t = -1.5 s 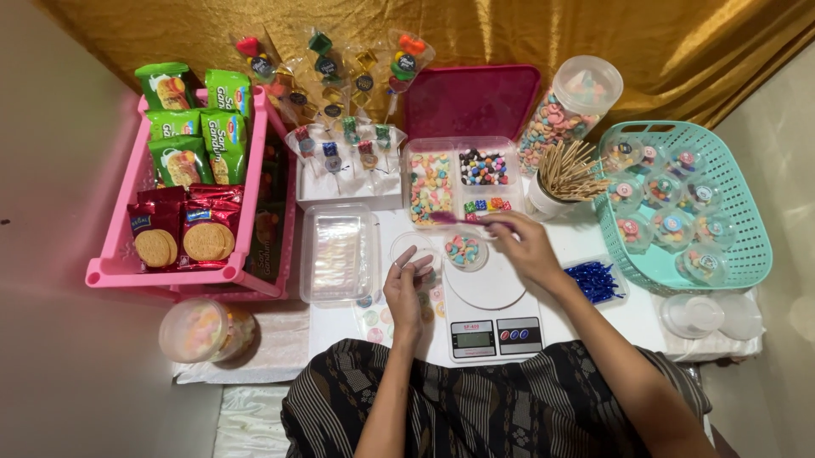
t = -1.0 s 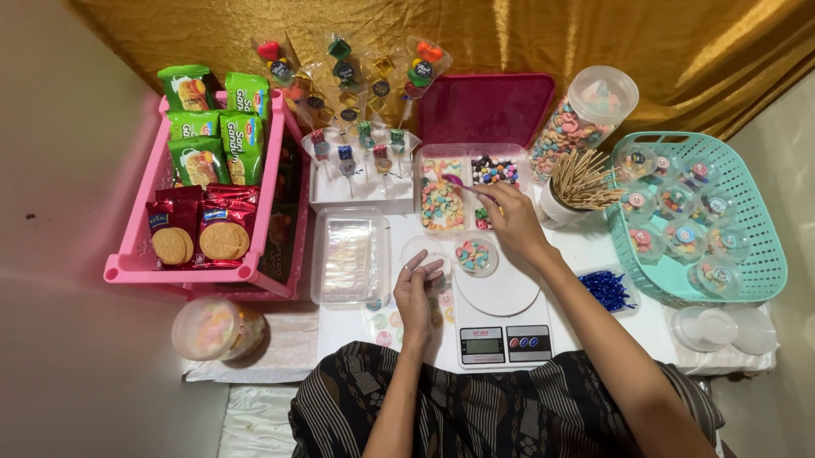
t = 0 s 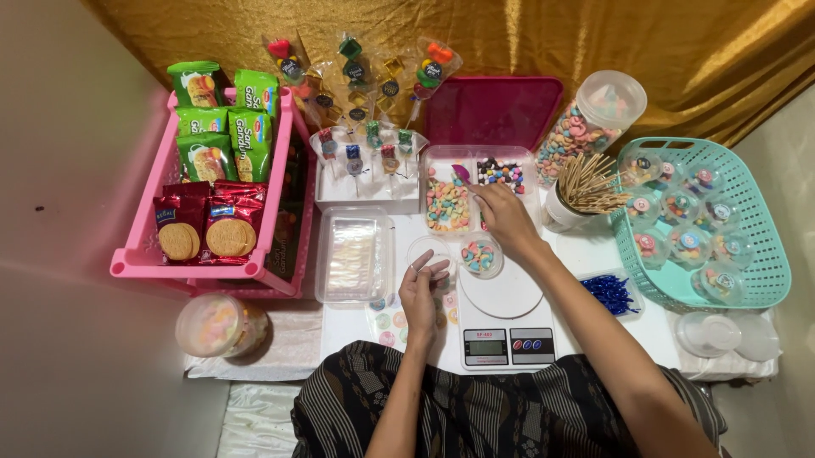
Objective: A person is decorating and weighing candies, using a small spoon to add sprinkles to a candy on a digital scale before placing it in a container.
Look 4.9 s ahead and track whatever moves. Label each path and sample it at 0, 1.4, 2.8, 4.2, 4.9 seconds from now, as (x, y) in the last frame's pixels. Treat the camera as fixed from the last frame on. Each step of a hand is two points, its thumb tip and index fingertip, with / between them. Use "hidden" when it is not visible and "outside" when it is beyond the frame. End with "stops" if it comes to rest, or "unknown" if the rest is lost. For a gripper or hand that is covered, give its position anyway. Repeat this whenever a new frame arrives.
purple plastic spoon: (474, 188) (496, 215) (528, 239) (525, 246) (533, 253)
right hand: (475, 197)/(467, 191) (529, 218)/(516, 211) (559, 230)/(547, 229) (554, 241)/(542, 242) (556, 255)/(548, 255)

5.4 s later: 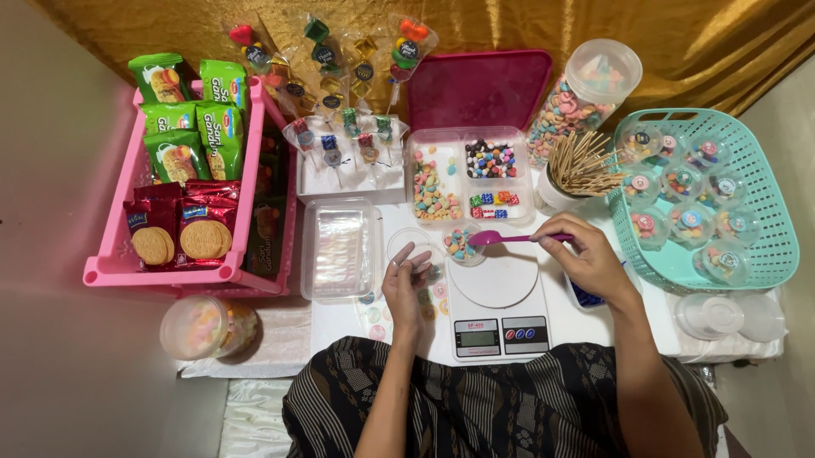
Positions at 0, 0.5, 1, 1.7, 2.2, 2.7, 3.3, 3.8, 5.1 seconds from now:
purple plastic spoon: (517, 239) (503, 246) (510, 213) (474, 195) (470, 195) (479, 198) stops
right hand: (541, 240)/(534, 239) (523, 249)/(515, 248) (543, 217)/(527, 213) (495, 207)/(481, 197) (494, 205)/(480, 191) (511, 198)/(494, 191) (510, 202)/(496, 193) (511, 204)/(496, 193) (499, 213)/(485, 205)

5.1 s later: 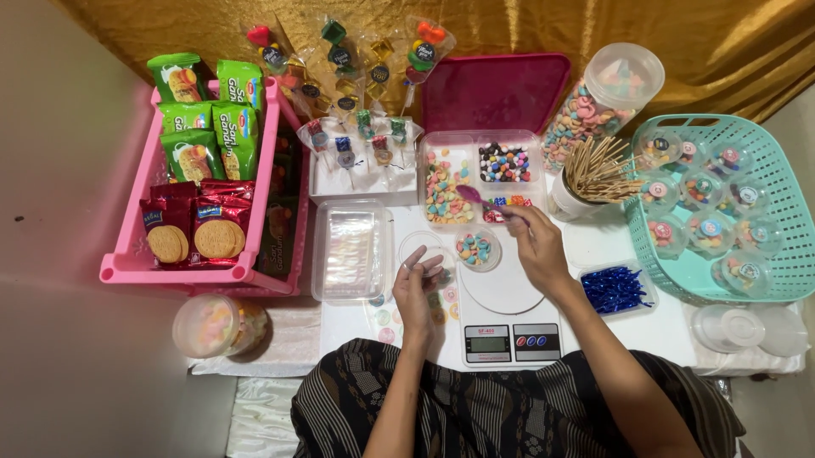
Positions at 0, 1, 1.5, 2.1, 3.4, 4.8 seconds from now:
purple plastic spoon: (492, 206) (485, 210) (483, 226) (484, 210) (491, 208) (523, 231)
right hand: (515, 217)/(500, 209) (507, 219)/(497, 209) (494, 231)/(483, 227) (490, 229)/(482, 215) (512, 215)/(505, 206) (551, 225)/(541, 222)

